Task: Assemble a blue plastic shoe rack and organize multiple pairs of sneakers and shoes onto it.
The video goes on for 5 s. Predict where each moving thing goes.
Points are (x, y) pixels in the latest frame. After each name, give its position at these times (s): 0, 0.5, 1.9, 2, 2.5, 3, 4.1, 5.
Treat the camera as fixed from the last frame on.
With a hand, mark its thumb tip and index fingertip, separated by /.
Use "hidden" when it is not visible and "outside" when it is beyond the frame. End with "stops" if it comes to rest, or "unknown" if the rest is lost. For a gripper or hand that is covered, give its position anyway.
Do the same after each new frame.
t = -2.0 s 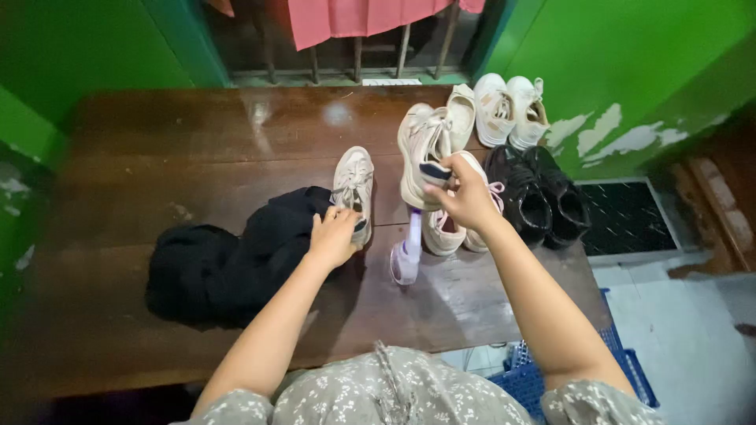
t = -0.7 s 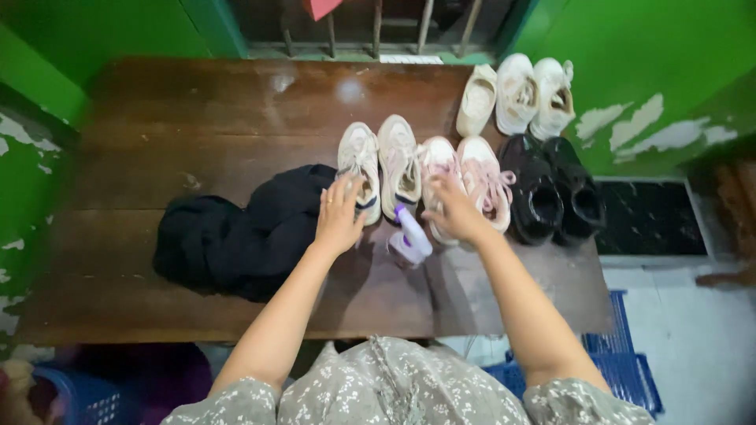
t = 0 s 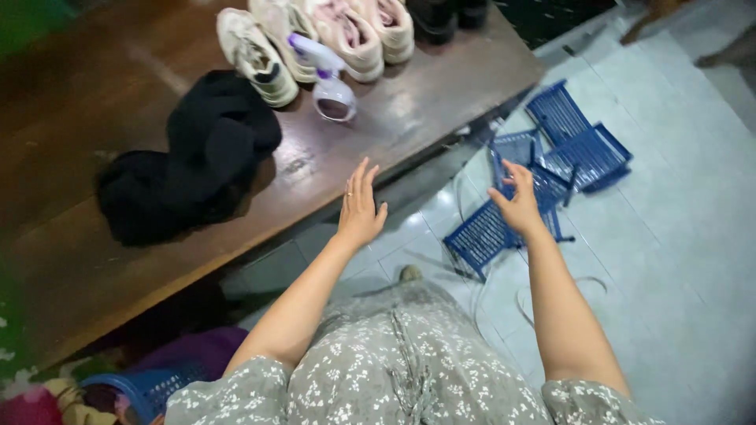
blue rack shelf with four upright posts: (523, 177) (523, 177) (523, 177) (523, 177) (523, 177) (523, 177) (552, 177) (578, 220)
left hand: (382, 205)/(371, 166) (444, 252)/(441, 217) (523, 277)/(512, 247) (523, 274)/(512, 245) (551, 264)/(535, 239) (544, 261)/(528, 240) (510, 247)/(507, 243) (540, 255)/(538, 247)
right hand: (489, 194)/(504, 162) (525, 259)/(526, 235) (599, 273)/(592, 252) (603, 259)/(595, 240) (624, 240)/(610, 224) (606, 243)/(591, 225) (590, 232)/(596, 233) (652, 224)/(665, 232)

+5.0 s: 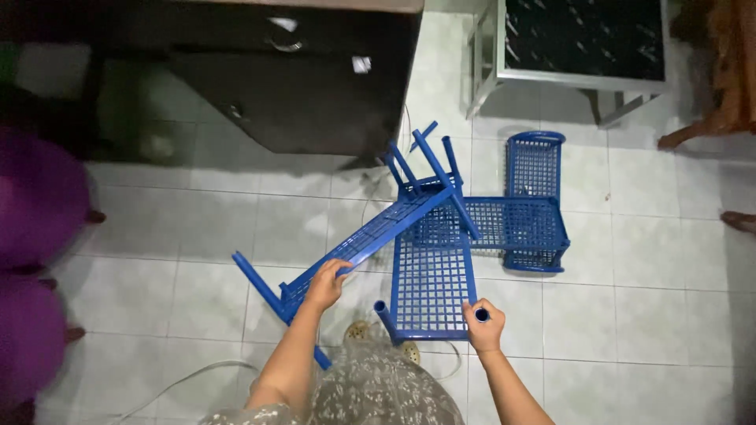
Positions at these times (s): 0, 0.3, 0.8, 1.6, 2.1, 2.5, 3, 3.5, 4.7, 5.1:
blue rack shelf with posts on both sides: (369, 242) (327, 256) (132, 236) outside outside outside outside outside outside outside
blue rack shelf with four upright posts: (431, 266) (423, 265) (310, 257) outside outside outside outside outside outside outside
left hand: (346, 276)/(349, 267) (298, 297)/(297, 283) (61, 388)/(43, 368) outside outside outside outside outside outside outside
right hand: (465, 302)/(473, 316) (469, 294)/(480, 306) (379, 259)/(396, 266) outside outside outside outside outside outside outside

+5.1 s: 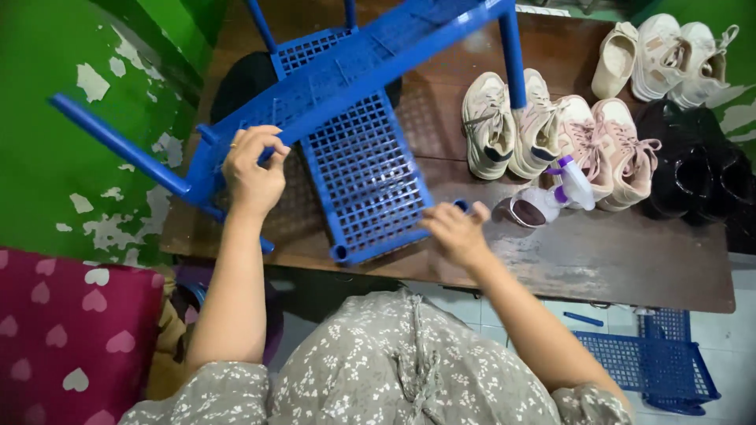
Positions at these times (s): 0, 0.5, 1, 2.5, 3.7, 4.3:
blue rack shelf with posts on both sides: (348, 80) (318, 64) (303, 53) (238, 36) (398, 36) (494, 29)
blue rack shelf with four upright posts: (352, 151) (393, 150) (411, 153) (381, 178) (374, 198) (374, 198)
left hand: (283, 151)/(278, 150) (269, 141)/(259, 145) (255, 129)/(245, 133) (190, 112)/(181, 124) (269, 119)/(268, 138) (310, 26)/outside
right hand: (436, 231)/(425, 223) (409, 242)/(413, 242) (470, 257)/(479, 265) (461, 143)/(462, 159) (587, 137)/(657, 90) (737, 121)/outside

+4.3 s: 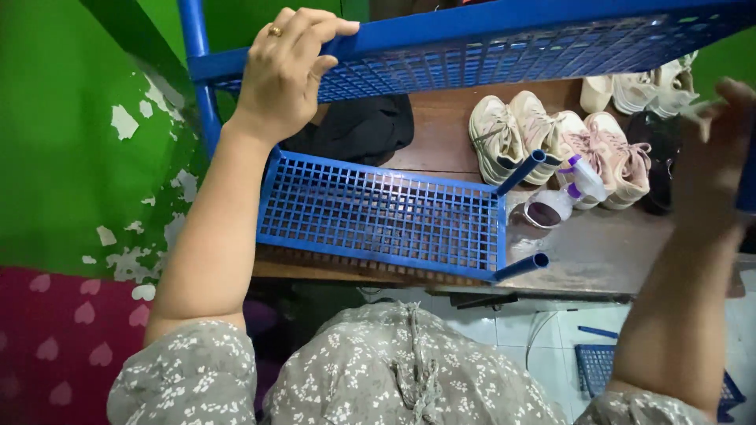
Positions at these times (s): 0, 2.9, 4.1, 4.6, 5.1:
blue rack shelf with posts on both sides: (484, 53) (386, 88) (366, 96) (413, 79) (402, 78)
left hand: (335, 51)/(344, 30) (104, 77)/(144, 78) (117, 74)/(147, 75) (180, 94)/(227, 109) (464, 125)/(475, 128)

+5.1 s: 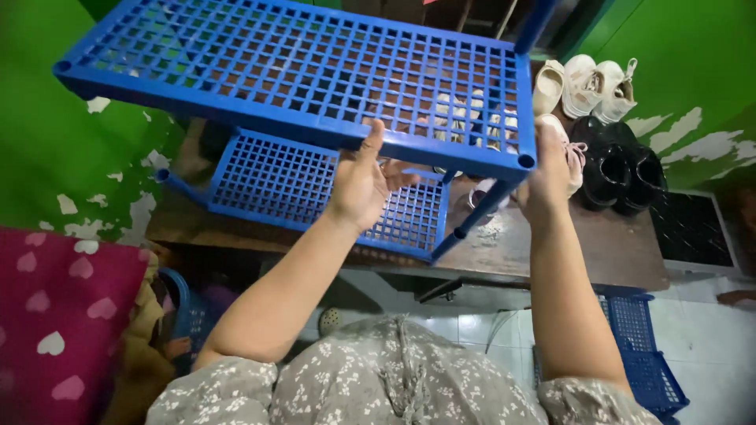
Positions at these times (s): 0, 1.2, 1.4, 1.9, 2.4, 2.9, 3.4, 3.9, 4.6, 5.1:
blue rack shelf with posts on both sides: (319, 77) (319, 88) (318, 87) (316, 95) (309, 98) (304, 93) (304, 107) (318, 107) (324, 104) (324, 104)
left hand: (376, 127)/(393, 128) (364, 127)/(384, 130) (367, 125)/(389, 128) (373, 135)/(389, 145) (369, 135)/(392, 138) (366, 137)/(384, 138) (372, 156)/(392, 139) (378, 156)/(395, 163) (61, 171)/(48, 158) (151, 95)/(153, 82)
right hand: (542, 133)/(529, 125) (498, 187)/(505, 162) (500, 194)/(506, 169) (492, 159)/(494, 135) (500, 179)/(496, 154) (473, 224)/(476, 209) (476, 218)/(477, 197) (478, 218)/(483, 197) (366, 266)/(356, 261) (168, 188)/(110, 156)

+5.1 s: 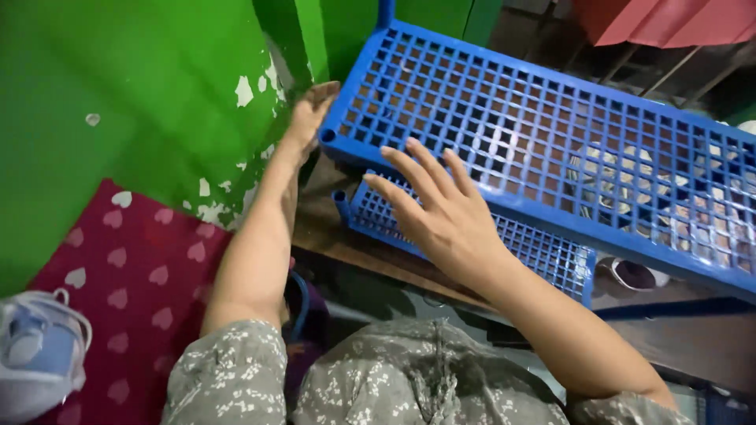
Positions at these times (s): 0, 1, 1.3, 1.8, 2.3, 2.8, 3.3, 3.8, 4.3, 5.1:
blue rack shelf with posts on both sides: (549, 148) (529, 140) (531, 141) (529, 152) (552, 160) (554, 161) (556, 157) (544, 157) (501, 158) (462, 159)
blue rack shelf with four upright posts: (484, 236) (484, 236) (484, 236) (484, 236) (484, 236) (484, 236) (484, 236) (484, 236) (484, 236) (420, 251)
left hand: (333, 96)/(335, 83) (385, 70)/(398, 59) (388, 87)/(394, 58) (381, 90)/(388, 62) (376, 80)/(390, 57) (379, 79)/(393, 41) (383, 71)/(387, 27) (339, 53)/(342, 6) (297, 155)/(308, 154) (281, 193)/(291, 207)
right hand: (400, 213)/(374, 175) (442, 177)/(425, 126) (440, 187)/(421, 136) (430, 202)/(407, 153) (419, 205)/(428, 137) (405, 181)/(409, 131) (399, 186)/(421, 115) (405, 194)/(423, 121) (694, 284)/(710, 267) (552, 297)/(536, 283)

